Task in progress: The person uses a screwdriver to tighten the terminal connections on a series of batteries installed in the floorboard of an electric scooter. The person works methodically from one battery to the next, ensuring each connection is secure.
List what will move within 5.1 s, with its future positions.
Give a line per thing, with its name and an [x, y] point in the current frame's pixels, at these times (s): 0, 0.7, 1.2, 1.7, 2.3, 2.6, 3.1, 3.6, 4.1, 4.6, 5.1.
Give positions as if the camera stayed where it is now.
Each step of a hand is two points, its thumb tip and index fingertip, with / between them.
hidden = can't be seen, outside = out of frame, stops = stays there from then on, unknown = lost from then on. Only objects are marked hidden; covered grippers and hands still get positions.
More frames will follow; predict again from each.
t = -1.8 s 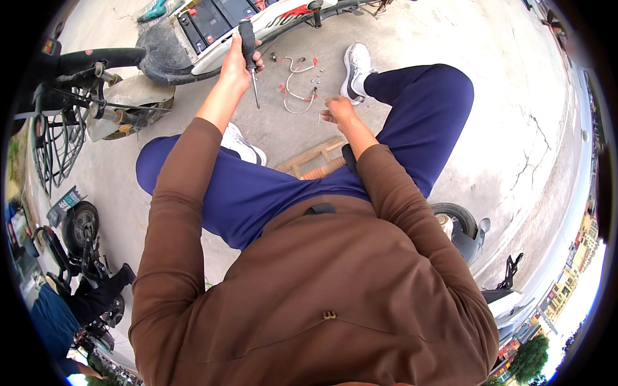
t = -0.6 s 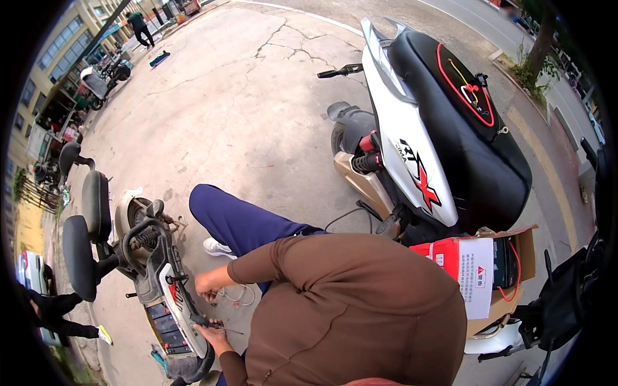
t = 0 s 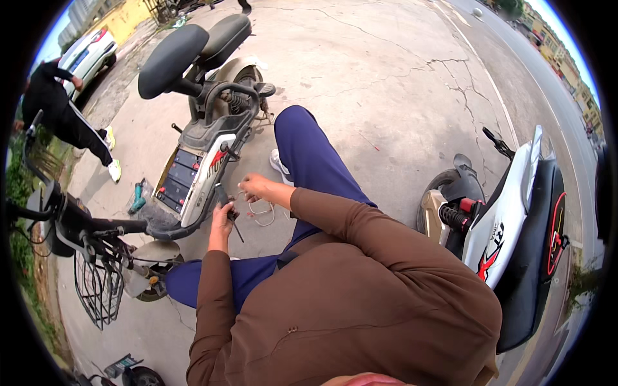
black-handled screwdriver: [229, 210] [239, 206] [205, 148] [210, 140] [218, 139] [221, 129] [340, 55] [595, 180] [571, 242] [577, 234] [377, 11]
left hand: [231, 203]/[231, 197] [248, 210]/[241, 205] [235, 228]/[233, 229] [236, 220]/[236, 221] [190, 206]/[189, 205] [191, 234]/[193, 241] [215, 208]/[220, 202] [214, 222]/[219, 218] [215, 220]/[219, 219] [213, 222]/[216, 222] [206, 202]/[207, 197]
right hand: [237, 185]/[240, 188] [231, 199]/[237, 198] [195, 146]/[202, 138] [197, 125]/[206, 122] [205, 118]/[214, 118] [209, 109]/[215, 114] [342, 5]/[340, 15] [577, 165]/[579, 162] [559, 238]/[560, 237] [566, 229]/[568, 226] [377, 28]/[378, 19]

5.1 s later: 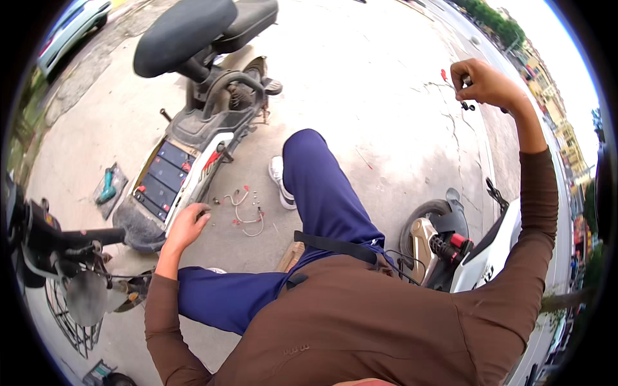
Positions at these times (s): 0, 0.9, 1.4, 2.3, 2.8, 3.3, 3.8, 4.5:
black-handled screwdriver: [475, 87] [181, 202] [203, 203] [214, 194] [227, 205] [237, 204] [234, 170] [192, 155]
short white jumper wire with red and black terminal caps: [458, 91] [169, 213] [170, 229] [167, 203] [170, 205] [179, 200] [181, 192] [189, 178]
left hand: [213, 215]/[213, 208] [171, 213]/[172, 210] [167, 223]/[171, 224] [180, 215]/[183, 213] [176, 220]/[177, 216] [181, 215]/[184, 212] [182, 212]/[182, 208] [190, 198]/[192, 193]
right hand: [468, 101]/[473, 95] [181, 209]/[178, 206] [170, 215]/[171, 212] [176, 186]/[178, 187] [191, 203]/[191, 203] [201, 200]/[200, 201] [198, 155]/[200, 156] [183, 118]/[184, 120]

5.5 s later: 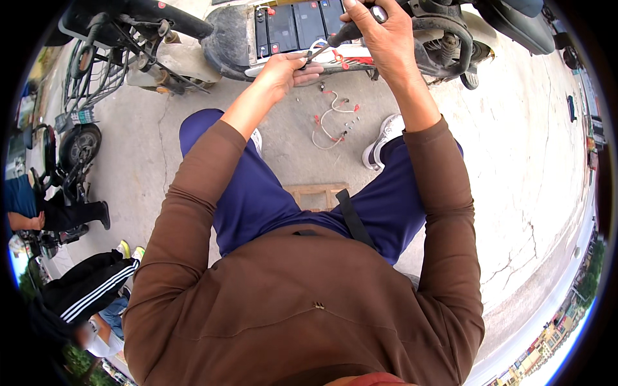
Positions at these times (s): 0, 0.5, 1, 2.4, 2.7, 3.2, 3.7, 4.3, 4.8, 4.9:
black-handled screwdriver: [340, 38] [335, 41] [328, 38] [316, 33] [289, 35] [303, 30] [311, 30] [312, 29] [317, 31] [317, 31]
short white jumper wire with red and black terminal caps: [322, 42] [320, 44] [318, 44] [308, 43] [286, 49] [296, 46] [304, 46] [306, 47] [312, 48] [314, 48]
left hand: [303, 59]/[310, 57] [301, 61]/[308, 59] [303, 60]/[311, 59] [292, 62]/[299, 60] [276, 67]/[285, 67] [286, 70]/[294, 67] [294, 71]/[302, 68] [296, 70]/[301, 66] [303, 73]/[306, 65] [305, 73]/[308, 65]
right hand: [351, 0]/[353, 5] [334, 18]/[353, 8] [330, 26]/[340, 5] [322, 12]/outside [302, 7]/outside outside [322, 2]/outside outside [329, 1]/outside [328, 2]/outside

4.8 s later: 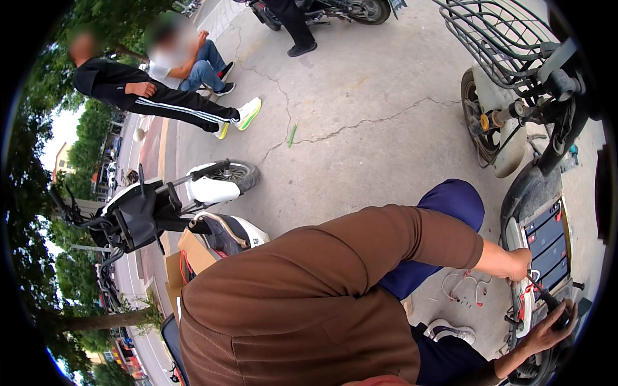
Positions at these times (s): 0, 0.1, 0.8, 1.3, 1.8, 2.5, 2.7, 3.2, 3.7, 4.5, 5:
black-handled screwdriver: [547, 298] [547, 299] [547, 307] [545, 310] stops
short white jumper wire with red and black terminal caps: [533, 278] [533, 279] [530, 292] [525, 299] [524, 300] [524, 303] [522, 306] [519, 310] stops
left hand: [515, 275]/[520, 273] [515, 277]/[520, 275] [513, 285]/[518, 280] [512, 288]/[518, 283] [511, 288]/[516, 284] [511, 286]/[513, 284] [510, 287]/[512, 285] [511, 291]/[515, 289] stops
right hand: [565, 306]/[573, 305] [564, 306]/[574, 305] [565, 315]/[573, 312] stops

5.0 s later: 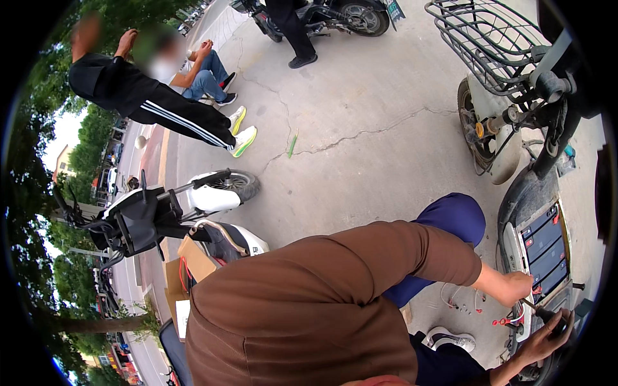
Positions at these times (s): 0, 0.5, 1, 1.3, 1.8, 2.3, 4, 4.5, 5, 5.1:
black-handled screwdriver: [543, 314] [543, 313] [544, 314] [543, 316] [555, 305] hidden hidden hidden hidden hidden
short white jumper wire with red and black terminal caps: [518, 316] [520, 314] [526, 314] [525, 314] [538, 295] [570, 276] [579, 252] [576, 256] [573, 271] [572, 263]
left hand: [510, 299]/[513, 294] [512, 297]/[515, 293] [513, 296]/[515, 294] [514, 298]/[514, 295] [527, 293]/[531, 286] [557, 277]/[558, 272] [562, 247]/[563, 260] [561, 251]/[561, 266] [558, 273]/[559, 271] [558, 268]/[558, 267]

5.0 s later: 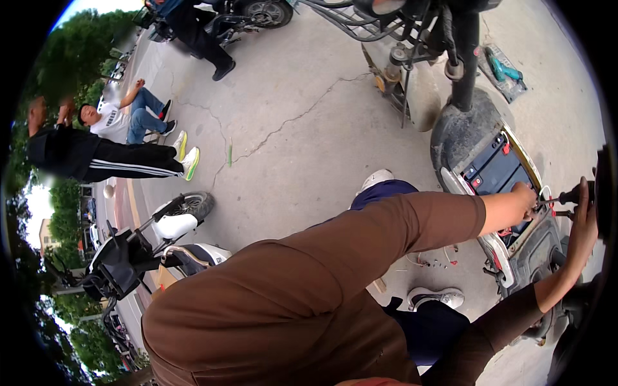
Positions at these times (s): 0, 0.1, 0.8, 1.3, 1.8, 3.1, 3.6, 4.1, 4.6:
black-handled screwdriver: [566, 197] [564, 193] [555, 184] [552, 181] [551, 181] [553, 183] [550, 172] stops
short white jumper wire with red and black terminal caps: [548, 194] [544, 187] [538, 179] [539, 180] [540, 180] [543, 190] stops
left hand: [531, 199]/[532, 197] [527, 196]/[528, 195] [513, 174]/[518, 174] [517, 175]/[518, 172] [518, 175]/[516, 171] [532, 170]/[535, 158] [547, 176]/[547, 165] [548, 186]/[551, 172] [550, 183]/[552, 171]
right hand: [584, 181]/[590, 166] [583, 180]/[589, 169] [567, 172]/[572, 172] [561, 168]/[569, 170] [559, 168]/[567, 171] [560, 162]/[567, 173] [559, 164]/[567, 161] [564, 170]/[572, 164] [561, 166]/[571, 170]

